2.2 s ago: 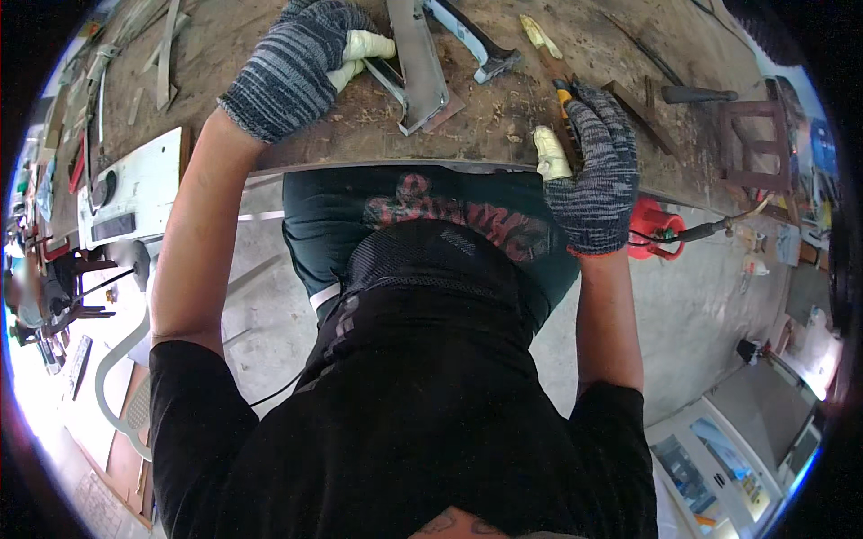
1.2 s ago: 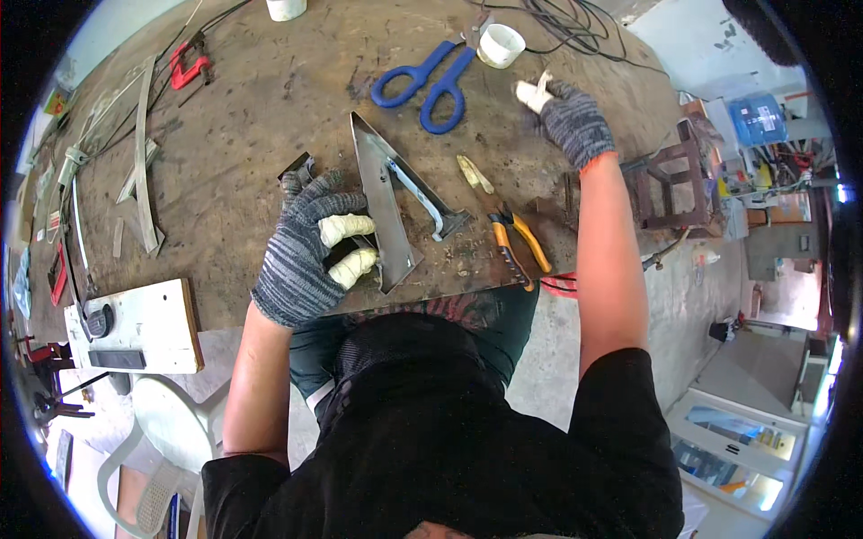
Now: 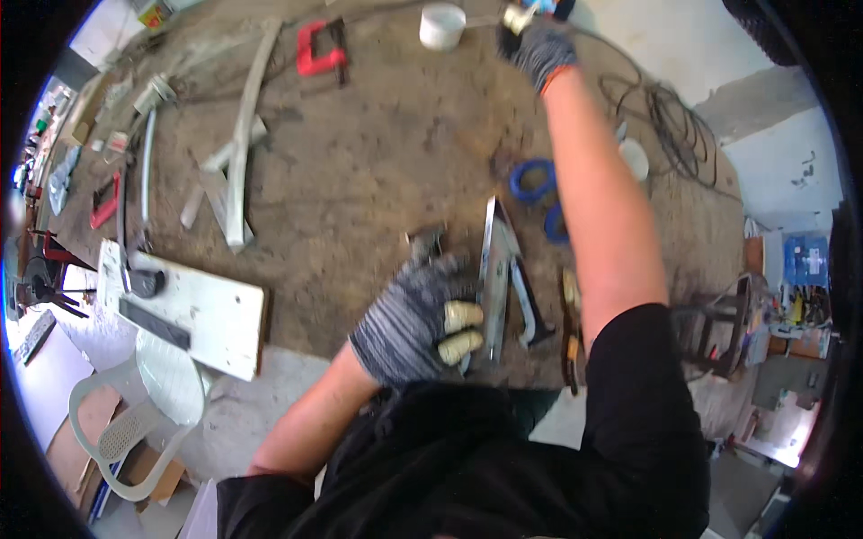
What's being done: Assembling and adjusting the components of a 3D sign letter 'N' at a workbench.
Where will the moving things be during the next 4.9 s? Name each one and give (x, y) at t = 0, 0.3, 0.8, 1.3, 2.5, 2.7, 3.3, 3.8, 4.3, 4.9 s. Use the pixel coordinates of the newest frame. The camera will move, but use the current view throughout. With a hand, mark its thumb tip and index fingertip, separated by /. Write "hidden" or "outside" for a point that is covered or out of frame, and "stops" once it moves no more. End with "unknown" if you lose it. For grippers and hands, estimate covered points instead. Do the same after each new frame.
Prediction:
metal 3D sign letter N: (495, 280) (483, 287) (476, 314) (478, 316) (478, 283) (482, 283) (472, 287) (454, 262) (462, 271) (462, 273)
thin flux applicator stick: (484, 20) (507, 87) (539, 257) (540, 280) (450, 11) (453, 10) (460, 4) stops
left hand: (468, 351)/(476, 329) (465, 321)/(469, 288) (459, 326)/(471, 276) (454, 326)/(467, 277) (465, 323)/(473, 273) (454, 311)/(464, 267) (430, 282)/(439, 246) (406, 247)/(400, 210) (409, 258)/(407, 220) (410, 258)/(406, 220)

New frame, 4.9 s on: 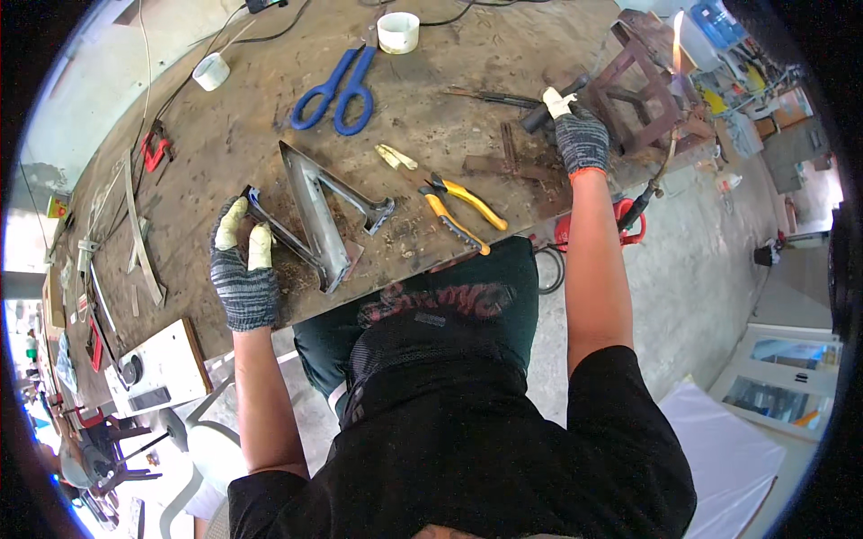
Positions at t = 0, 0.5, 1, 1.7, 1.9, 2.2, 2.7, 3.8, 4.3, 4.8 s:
soldering iron with dark handle: (566, 94) (570, 99) (310, 41) (252, 85) (260, 69) (315, 43) (572, 114) (563, 108) (570, 107) (586, 103)
left hand: (258, 228)/(244, 205) (260, 228)/(245, 206) (267, 230)/(244, 202) (278, 227)/(247, 196) (277, 227)/(248, 195) (277, 230)/(247, 202) (257, 225)/(240, 200) (252, 226)/(237, 204) (253, 222)/(235, 202) (251, 218)/(234, 201)
right hand: (542, 92)/(553, 112) (550, 87)/(557, 90) (312, 54)/(320, 61) (251, 77)/(264, 91) (261, 64)/(274, 79) (325, 27)/(327, 52) (556, 103)/(553, 105) (568, 86)/(567, 87) (599, 98)/(577, 92) (586, 113)/(582, 104)

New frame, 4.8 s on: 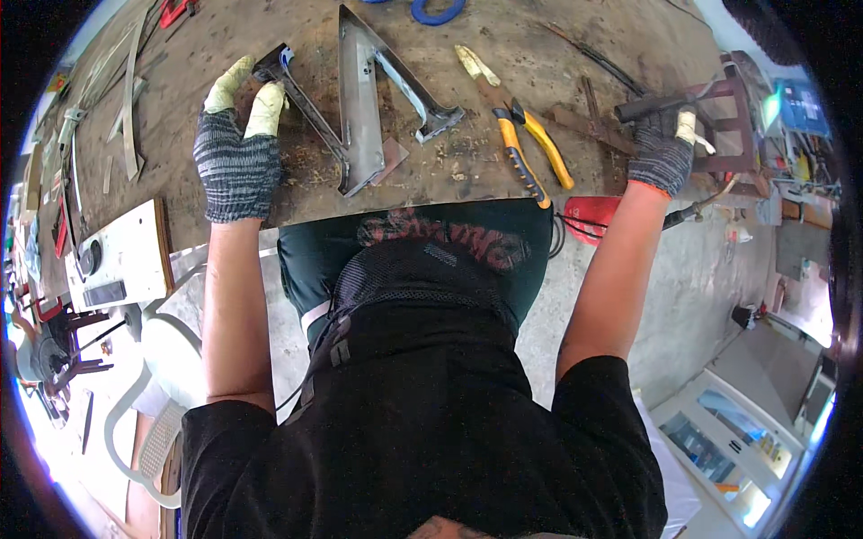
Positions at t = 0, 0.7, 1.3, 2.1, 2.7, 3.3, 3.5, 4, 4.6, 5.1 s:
metal 3D sign letter N: (360, 101) (367, 108) (394, 90) (386, 101) (388, 95) (382, 79) stops
left hand: (269, 90)/(252, 67) (260, 80)/(259, 54) (307, 21)/(308, 14) (306, 20)/(305, 10) (309, 14)/(306, 4) (314, 11)/outside stops
right hand: (659, 111)/(656, 101) (425, 207)/(437, 150) (464, 143)/(462, 119) (496, 140)/(506, 115) (422, 185)/(431, 149) (370, 208)/(403, 153) (383, 203)/(411, 147) (393, 202)/(414, 149) (399, 185)/(421, 127) (411, 188)/(427, 130)

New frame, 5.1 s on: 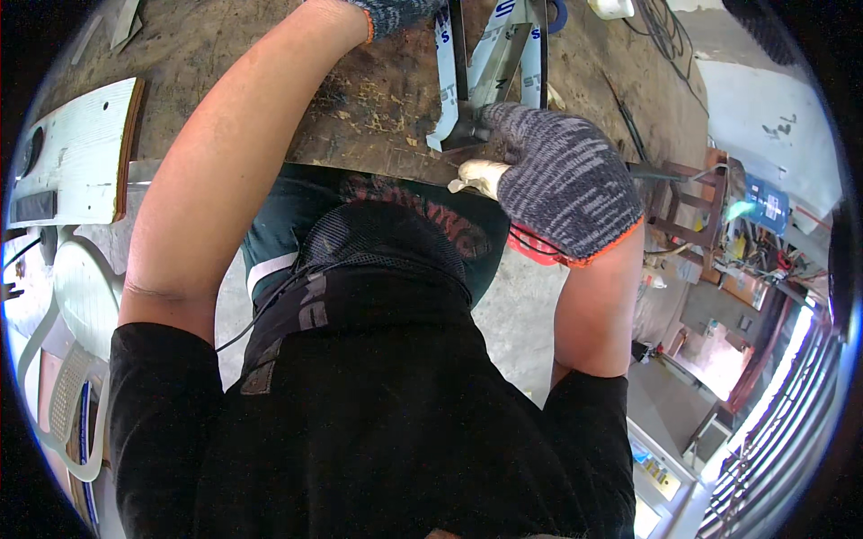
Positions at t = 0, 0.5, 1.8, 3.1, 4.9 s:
metal 3D sign letter N: (498, 57) (500, 59) (500, 61) (480, 77) (478, 69)
yellow-handled pliers: (578, 132) (578, 132) hidden (578, 109) (585, 115)
right hand: (471, 171)/(499, 122) (444, 180)/(484, 135) (482, 179)/(497, 126) (568, 125)/(589, 113) (624, 105)/(643, 99)

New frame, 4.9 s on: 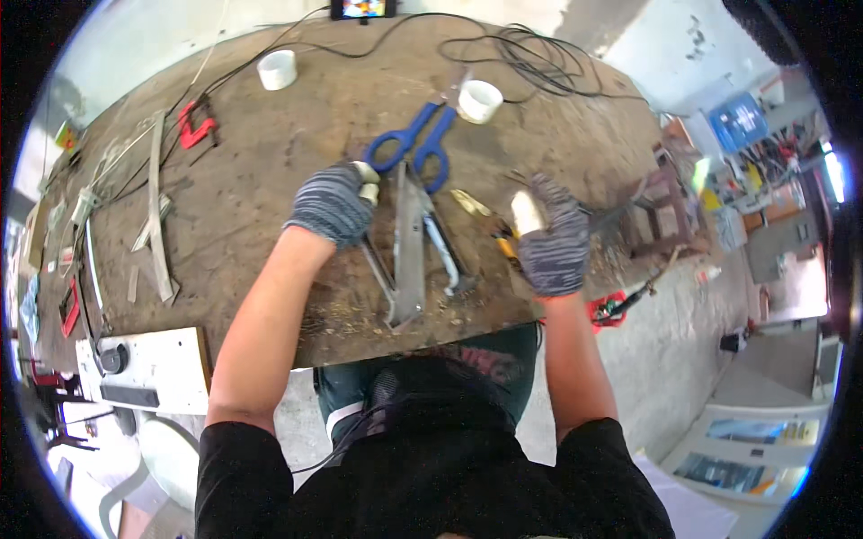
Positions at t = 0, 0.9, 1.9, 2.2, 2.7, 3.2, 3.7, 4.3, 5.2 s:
metal 3D sign letter N: (410, 243) (418, 242) (414, 240) (420, 237) (420, 242) (423, 244) (426, 240) (420, 255) (422, 258)
thin flux applicator stick: hidden hidden (318, 45) (317, 10) (288, 51) (303, 46) (479, 142) hidden hidden
left hand: (370, 188)/(369, 180) (384, 200)/(383, 191) (386, 200)/(388, 192) (384, 194)/(387, 189) (385, 199)/(387, 190) (387, 200)/(386, 193) (377, 177)/(373, 172) stops
right hand: (519, 201)/(532, 181) (334, 42)/(350, 31) (363, 45)/(366, 44) (349, 7)/(352, 2) (314, 39)/(321, 30) (332, 35)/(339, 27) (579, 107)/(562, 99) unknown

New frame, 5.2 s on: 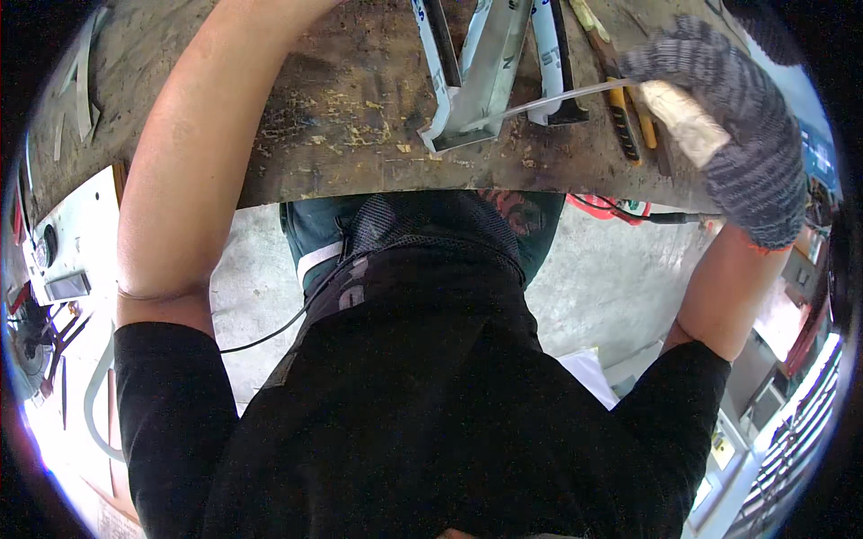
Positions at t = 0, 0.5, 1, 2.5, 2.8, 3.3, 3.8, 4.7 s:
metal 3D sign letter N: (495, 57) (495, 42) (500, 30) (507, 38) (496, 37) (483, 39) (438, 26) (419, 17)

